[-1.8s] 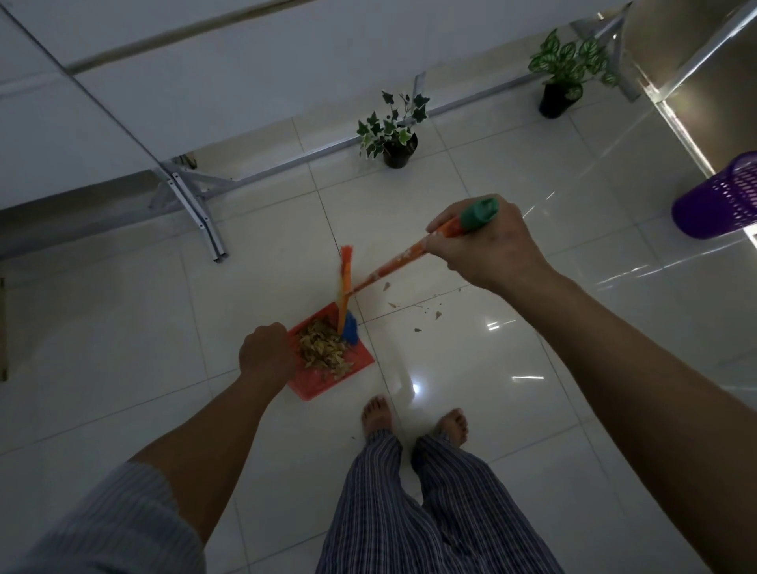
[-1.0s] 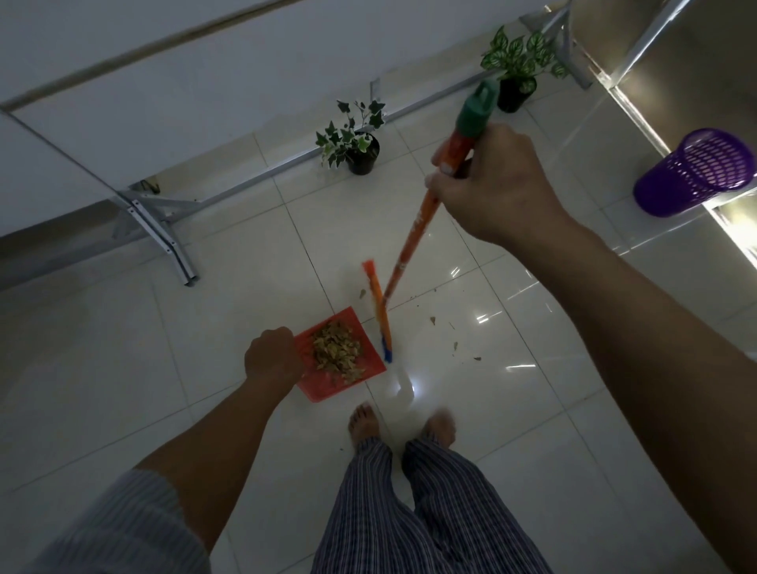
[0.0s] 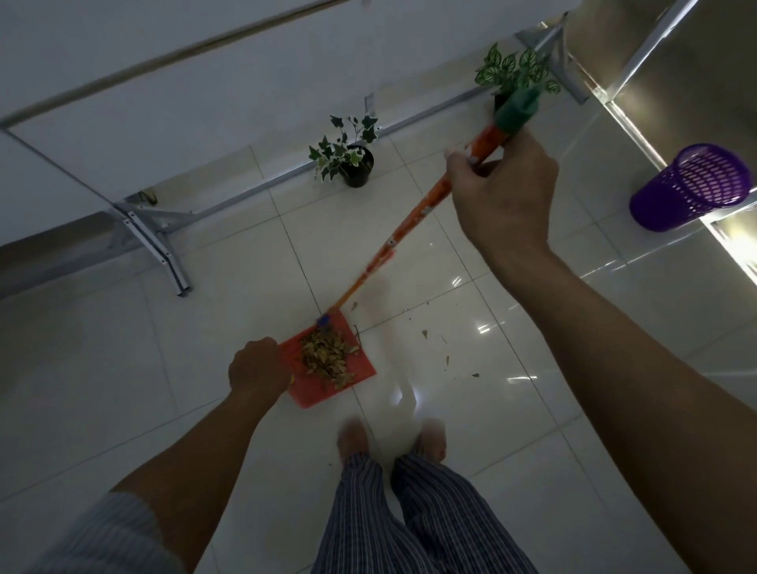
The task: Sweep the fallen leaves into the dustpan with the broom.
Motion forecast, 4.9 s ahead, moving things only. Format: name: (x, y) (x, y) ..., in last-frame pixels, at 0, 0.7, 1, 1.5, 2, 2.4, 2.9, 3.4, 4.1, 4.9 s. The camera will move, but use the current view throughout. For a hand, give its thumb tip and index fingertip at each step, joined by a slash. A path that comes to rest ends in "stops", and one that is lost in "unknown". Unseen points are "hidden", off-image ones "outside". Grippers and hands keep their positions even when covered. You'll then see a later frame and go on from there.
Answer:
orange broom with green cap: (412, 220) (456, 305) (489, 326) (484, 373) (533, 375) (480, 403) (409, 413) (414, 399) (374, 427) (293, 439)
red long-handled dustpan: (326, 359) (339, 373) (349, 370) (375, 381) (392, 385) (373, 392) (337, 409) (333, 406) (329, 410) (268, 431)
pile of dry leaves: (326, 354) (339, 368) (348, 364) (378, 374) (395, 379) (375, 386) (338, 404) (334, 400) (330, 405) (266, 423)
left hand: (296, 377)/(274, 363) (297, 378)/(292, 366) (317, 366)/(311, 356) (335, 385)/(332, 372) (352, 379)/(348, 371) (336, 386)/(331, 372) (308, 401)/(303, 395) (298, 398)/(294, 391) (293, 406)/(286, 403) (232, 435)/(225, 423)
right hand: (451, 141)/(467, 140) (475, 277)/(484, 284) (533, 291)/(544, 302) (520, 357)/(517, 370) (553, 372)/(551, 387) (499, 391)/(499, 404) (440, 383)/(435, 413) (458, 350)/(458, 384) (405, 377)/(413, 415) (296, 391)/(322, 422)

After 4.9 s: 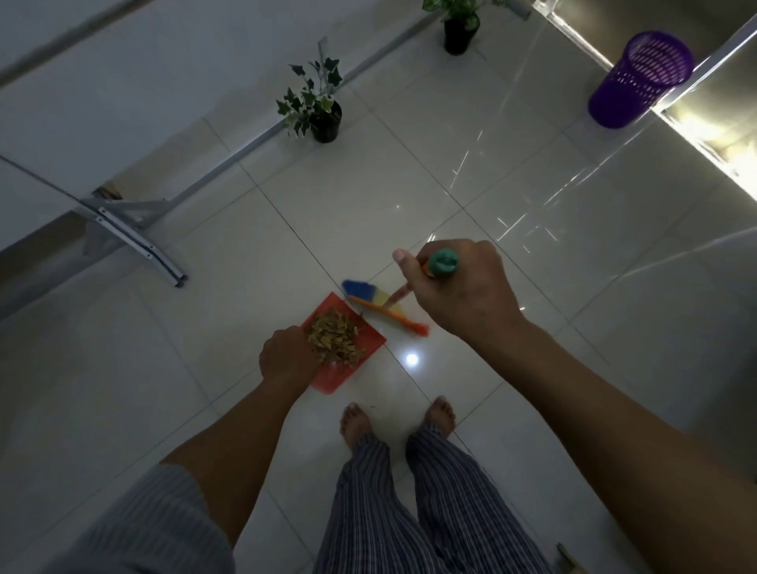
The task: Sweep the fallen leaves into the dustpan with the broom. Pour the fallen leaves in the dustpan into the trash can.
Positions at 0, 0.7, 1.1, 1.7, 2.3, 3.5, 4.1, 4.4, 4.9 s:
orange broom with green cap: (400, 293) (369, 290) (345, 307) (326, 308) (326, 271) (479, 198) outside outside outside
red long-handled dustpan: (338, 343) (314, 352) (313, 357) (307, 357) (291, 368) (356, 311) (540, 199) (612, 132) outside
pile of dry leaves: (335, 337) (310, 348) (310, 353) (303, 351) (289, 365) (355, 306) (540, 194) (613, 129) outside
left hand: (307, 353)/(295, 346) (276, 360)/(270, 353) (278, 366)/(269, 361) (268, 372)/(256, 364) (265, 397)/(242, 382) (316, 310)/(307, 302) (509, 178)/(496, 165) (586, 103)/(579, 86) outside
right hand: (397, 241)/(420, 276) (352, 222)/(385, 264) (335, 237)/(370, 271) (306, 268)/(339, 292) (304, 197)/(344, 233) (509, 57)/(531, 137) outside outside outside

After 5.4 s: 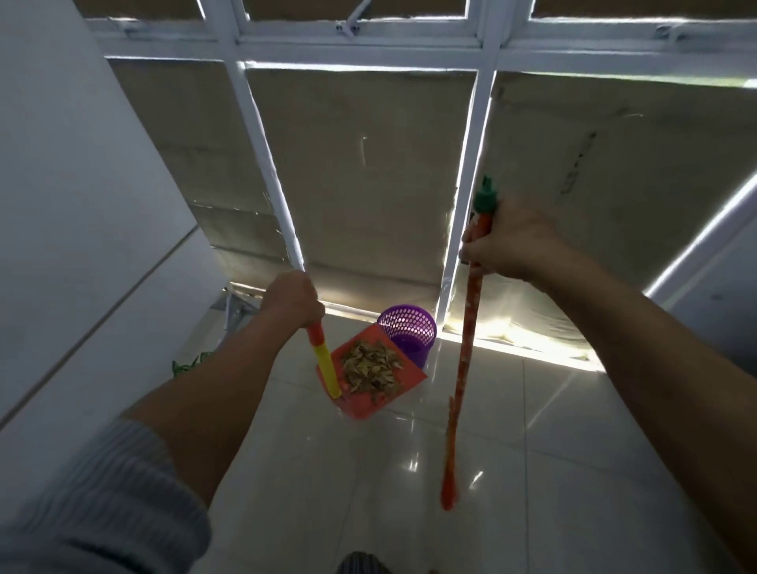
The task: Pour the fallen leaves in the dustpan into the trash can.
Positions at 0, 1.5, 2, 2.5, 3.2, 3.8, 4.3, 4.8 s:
orange broom with green cap: (468, 325) (446, 159) (435, 165) (444, 156) (450, 185) (451, 195) (443, 201) (447, 202)
red long-handled dustpan: (369, 372) (399, 265) (393, 267) (393, 255) (408, 257) (407, 267) stops
pile of dry leaves: (371, 368) (395, 310) (394, 315) (390, 303) (409, 301) (404, 304) (400, 304) (402, 312)
left hand: (315, 307)/(309, 300) (378, 228)/(380, 224) (377, 226)/(366, 229) (389, 221)/(387, 221) (407, 263)/(407, 261) (403, 291)/(404, 277) (400, 297)/(401, 281) (403, 306)/(406, 291)
right hand: (458, 248)/(464, 243) (451, 111)/(454, 117) (438, 133)/(439, 133) (445, 121)/(446, 117) (448, 149)/(451, 147) (448, 157)/(449, 153) (438, 162)/(440, 160) (443, 164)/(446, 160)

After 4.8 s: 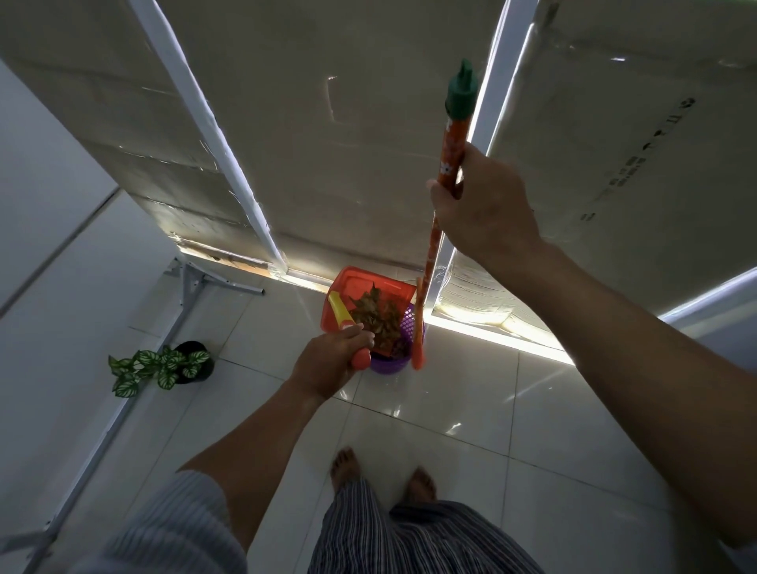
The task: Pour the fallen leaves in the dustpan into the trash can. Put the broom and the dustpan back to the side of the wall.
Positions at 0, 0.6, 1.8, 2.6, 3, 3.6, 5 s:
orange broom with green cap: (434, 243) (454, 246) (470, 250) (449, 240) (302, 304) outside hidden
red long-handled dustpan: (368, 311) (385, 314) (405, 305) (372, 323) (169, 469) outside hidden
pile of dry leaves: (378, 321) (386, 328) (388, 352) (388, 352) (388, 352) hidden hidden
left hand: (363, 367)/(370, 346) (381, 359)/(387, 340) (382, 382)/(398, 362) (345, 315)/(346, 301) (209, 363)/(212, 354) outside outside
right hand: (433, 174)/(439, 164) (460, 175)/(465, 164) (474, 174)/(482, 158) (450, 145)/(459, 132) (254, 182)/(273, 161) outside unknown

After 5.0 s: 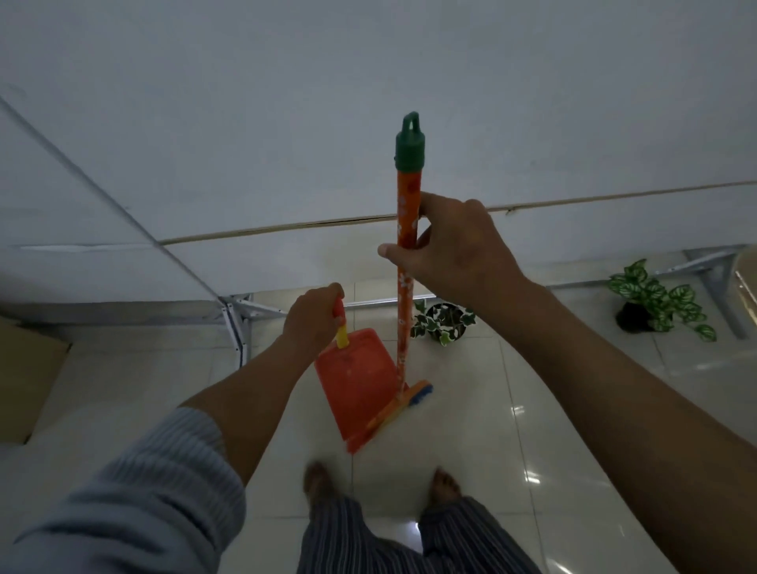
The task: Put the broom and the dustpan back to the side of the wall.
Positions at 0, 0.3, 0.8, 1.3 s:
orange broom with green cap: (406, 290) (352, 253) (307, 226) (290, 219)
red long-handled dustpan: (357, 381) (309, 303) (277, 272) (261, 258)
left hand: (338, 319)/(339, 302) (320, 285)/(325, 274) (308, 266)/(313, 261) (310, 246)/(312, 226)
right hand: (376, 246)/(396, 229) (337, 215)/(360, 203) (301, 199)/(320, 194) (282, 185)/(300, 181)

